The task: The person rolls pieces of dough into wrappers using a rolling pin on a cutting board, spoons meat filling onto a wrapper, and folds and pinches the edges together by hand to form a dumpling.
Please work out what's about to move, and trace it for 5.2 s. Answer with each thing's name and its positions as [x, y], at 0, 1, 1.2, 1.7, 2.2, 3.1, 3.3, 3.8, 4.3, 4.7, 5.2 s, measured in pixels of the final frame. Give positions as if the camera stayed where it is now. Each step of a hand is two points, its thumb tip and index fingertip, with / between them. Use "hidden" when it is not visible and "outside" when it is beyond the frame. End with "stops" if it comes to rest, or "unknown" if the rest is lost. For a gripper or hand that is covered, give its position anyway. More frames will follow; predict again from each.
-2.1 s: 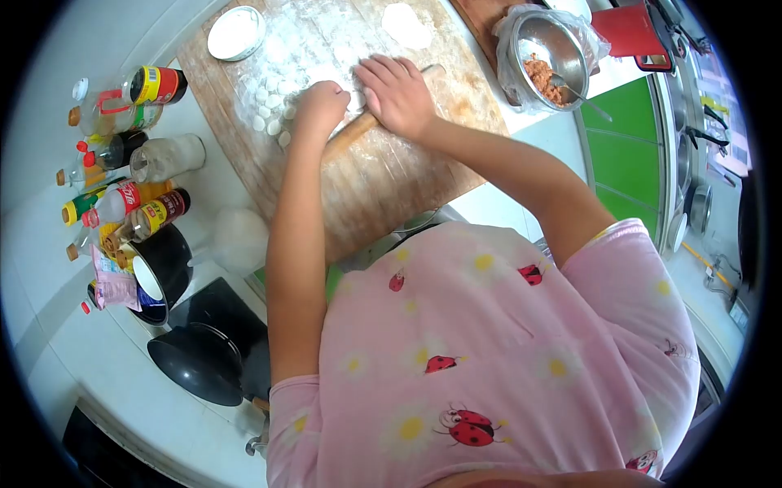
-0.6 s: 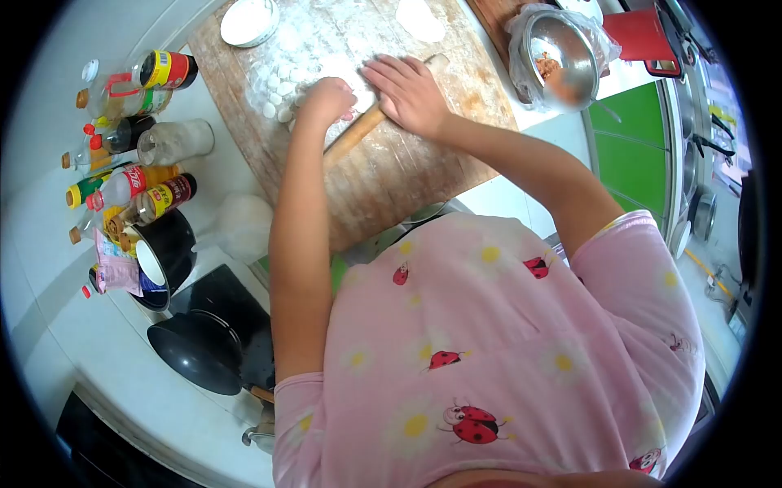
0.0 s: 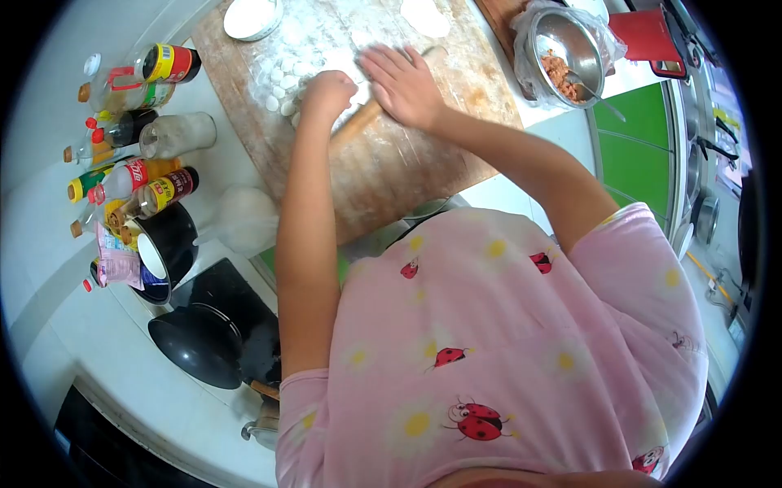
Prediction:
wooden rolling pin: [381, 102] [372, 95] [383, 113] [372, 96] [381, 122] [373, 123] [379, 128] [392, 134] [388, 126] [417, 122] [398, 107]
round dough wrapper: [360, 91] [352, 84] [360, 98] [347, 94] [350, 107] [349, 121] [342, 127] [345, 127] [428, 27] stops
round dough wrapper: hidden hidden hidden hidden hidden hidden hidden hidden [285, 67] [380, 85] [395, 90]
left hand: [356, 89]/[351, 92] [345, 92]/[345, 94] [347, 98]/[345, 100] [344, 101]/[336, 98] [343, 110]/[339, 110] [345, 125]/[343, 122] [326, 129]/[325, 126] [339, 128]/[337, 121] [291, 71]/[282, 65] [372, 92]/[369, 81] [396, 92]/[390, 97]
right hand: [378, 82]/[363, 57] [356, 76]/[346, 50] [384, 106]/[373, 81] [353, 85]/[343, 59] [386, 127]/[373, 98] [370, 123]/[356, 93] [383, 131]/[371, 101] [413, 150]/[396, 119] [408, 128]/[387, 110] [431, 130]/[418, 112] [403, 61]/[397, 33]

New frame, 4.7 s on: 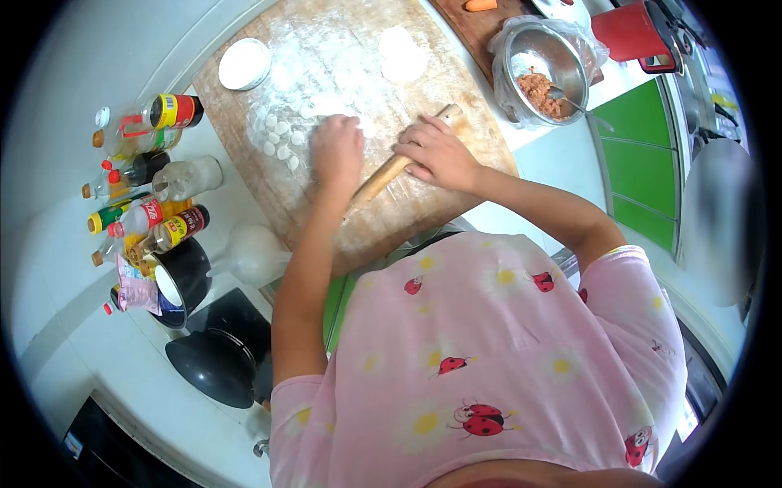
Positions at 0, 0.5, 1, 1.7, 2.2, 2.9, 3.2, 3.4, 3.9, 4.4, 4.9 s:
wooden rolling pin: [400, 160] [380, 147] [395, 156] [389, 155] [375, 144] [370, 144] [373, 148] [383, 157] [375, 150] [368, 150] [378, 162]
round dough wrapper: [364, 126] [377, 131] [375, 137] [372, 136] [368, 130] [365, 128] [365, 128] [362, 139] [360, 144] [351, 145] [353, 152]
left hand: [357, 134]/[353, 123] [379, 132]/[375, 136] [370, 130]/[367, 131] [369, 130]/[367, 133] [364, 131]/[364, 132] [363, 131]/[359, 129] [363, 130]/[359, 131] [358, 131]/[358, 134] [358, 141]/[357, 140] [349, 136]/[346, 136] [347, 142]/[347, 145]
right hand: [414, 166]/[399, 150] [381, 102]/[372, 75] [397, 130]/[387, 104] [394, 130]/[385, 103] [377, 113]/[368, 85] [366, 110]/[355, 84] [371, 122]/[360, 97] [388, 140]/[377, 113] [373, 130]/[362, 104] [364, 131]/[355, 105] [382, 156]/[370, 130]

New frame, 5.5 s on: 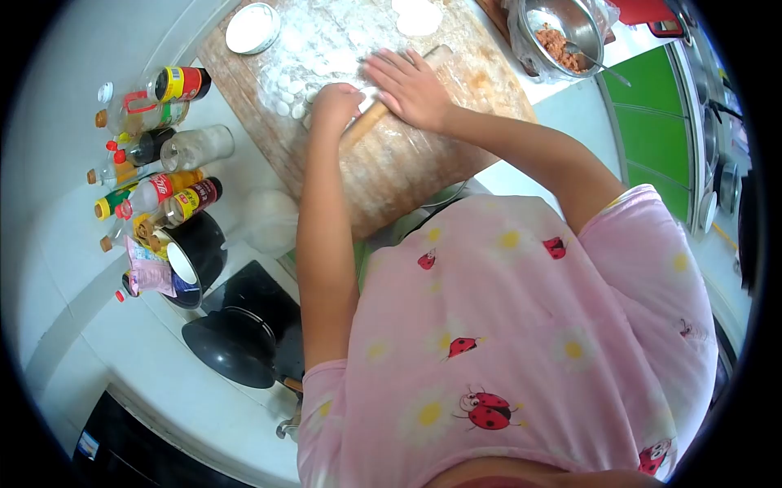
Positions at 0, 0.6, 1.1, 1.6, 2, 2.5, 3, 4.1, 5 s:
wooden rolling pin: [387, 104] [387, 107] [390, 104] [404, 117] [397, 119] [421, 116] [412, 91] [397, 82] [398, 101]
round dough wrapper: [368, 99] [369, 100] [361, 109] [420, 17] stops
round dough wrapper: hidden hidden hidden hidden [285, 94] [328, 59] [396, 81] hidden [370, 84]
left hand: [360, 96]/[359, 99] [362, 105]/[359, 108] [355, 110]/[350, 112] [366, 15]/[372, 21] [291, 94]/[285, 91] [331, 63]/[327, 59] [391, 85]/[387, 88] [382, 81]/[378, 85] [359, 79]/[356, 83]
right hand: [383, 96]/[368, 68] [386, 105]/[371, 77] [383, 107]/[372, 75] [421, 132]/[400, 104] [418, 119]/[398, 101] [442, 112]/[432, 99] [402, 54]/[395, 35] [389, 57]/[375, 30] [400, 86]/[388, 59]

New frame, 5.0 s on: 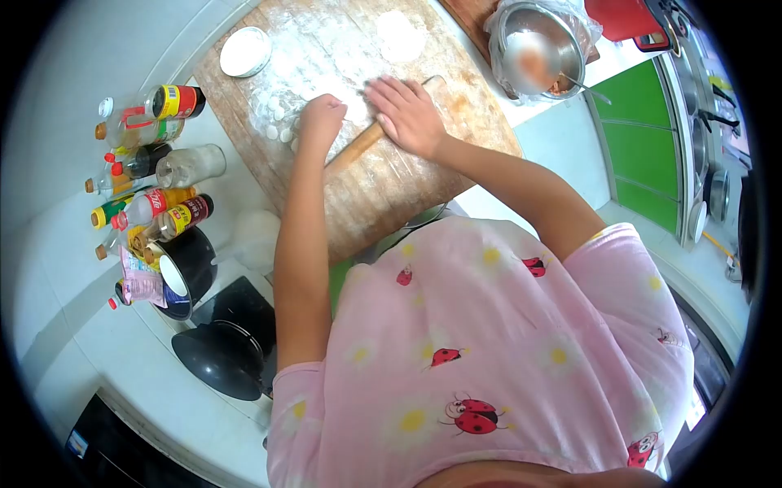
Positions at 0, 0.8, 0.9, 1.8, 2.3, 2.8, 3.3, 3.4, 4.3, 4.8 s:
wooden rolling pin: [379, 127] [388, 122] [387, 123] [392, 151] [377, 132] [386, 151] [380, 148] [372, 141] [386, 156] [387, 152]
round dough wrapper: [354, 110] [367, 120] [368, 121] [372, 135] [360, 124] [361, 140] [363, 141] [355, 133] [347, 148] [351, 163]
left hand: [344, 104]/[340, 109] [362, 130]/[357, 129] [360, 127]/[358, 128] [363, 135]/[363, 137] [361, 137]/[356, 138] [352, 134]/[353, 138] [355, 143]/[356, 143] [351, 140]/[347, 142] [341, 149]/[341, 152] [343, 158]/[341, 157]
right hand: [381, 113]/[370, 86] [373, 87]/[363, 65] [376, 92]/[366, 68] [395, 126]/[380, 104] [362, 109]/[347, 83] [386, 140]/[375, 116] [376, 137]/[365, 111] [359, 124]/[348, 95] [393, 161]/[375, 136] [388, 163]/[369, 136]

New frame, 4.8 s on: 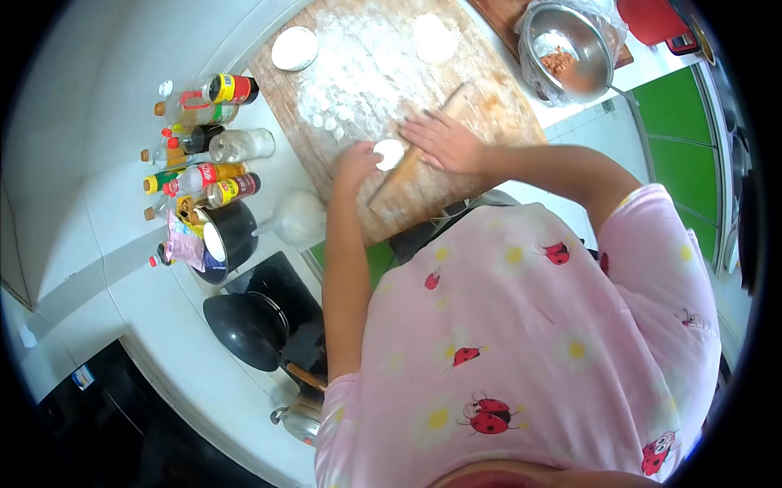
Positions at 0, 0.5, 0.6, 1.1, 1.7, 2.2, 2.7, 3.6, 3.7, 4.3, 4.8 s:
wooden rolling pin: [420, 145] [418, 146] [403, 148] [363, 152] stops
round dough wrapper: [436, 45] [436, 45] [436, 45] [452, 69] [472, 104] [474, 95] [476, 87] stops
round dough wrapper: [389, 154] [375, 156] [363, 158] [325, 198] [328, 205] [557, 100] [580, 44] [525, 90] [532, 90] stops
round dough wrapper: [428, 27] [428, 27] [428, 27] [450, 64] [477, 119] [480, 116] stops
metal spoon: [611, 88] [611, 88] [611, 88] [611, 88] [611, 88] [611, 88] [611, 88] [605, 53] [601, 62] [591, 80] [584, 68]
left hand: [381, 148]/[380, 148] [362, 157]/[365, 149] [351, 166]/[354, 151] [318, 212]/[318, 194] [323, 212]/[326, 192] [545, 84]/[562, 75] [568, 41]/[561, 29] [513, 74]/[522, 74] [520, 74]/[530, 74] stops
right hand: [420, 154]/[403, 128] [435, 150]/[411, 148] [418, 150]/[395, 152] [423, 48]/[413, 30] [481, 116]/[467, 89] [582, 56]/[559, 73] [590, 34]/[583, 40] [617, 61]/[617, 61] [611, 61]/[612, 62] [604, 90]/[603, 88] [596, 71]/[594, 75]

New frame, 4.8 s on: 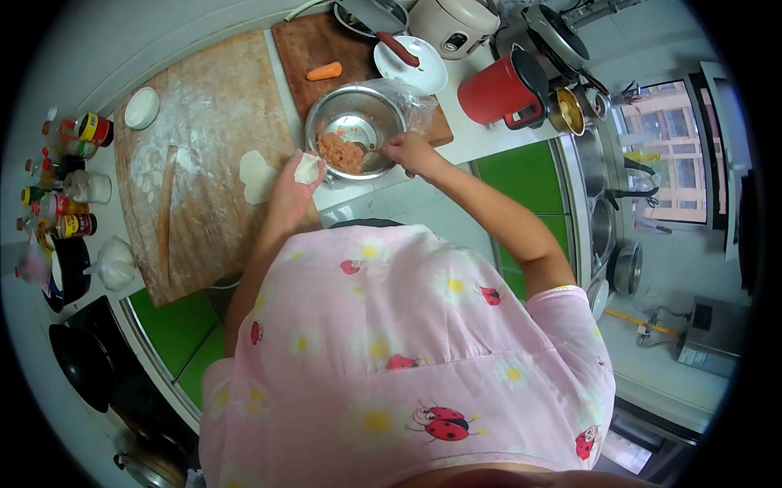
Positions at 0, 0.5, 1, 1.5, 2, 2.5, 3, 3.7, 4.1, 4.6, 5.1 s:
metal spoon: [373, 150] [365, 161] [343, 150] [350, 153] [342, 132] [353, 156] [370, 154] [379, 155] [370, 158] [364, 169] [364, 154]
right hand: [383, 152]/[383, 157] [382, 164]/[383, 163] [369, 162]/[365, 159] [364, 166]/[364, 165] [349, 137]/[350, 134] [364, 162]/[367, 161] [389, 159]/[390, 158] [397, 165]/[397, 162] [387, 171]/[388, 168] [376, 172]/[378, 172] [391, 155]/[382, 159]

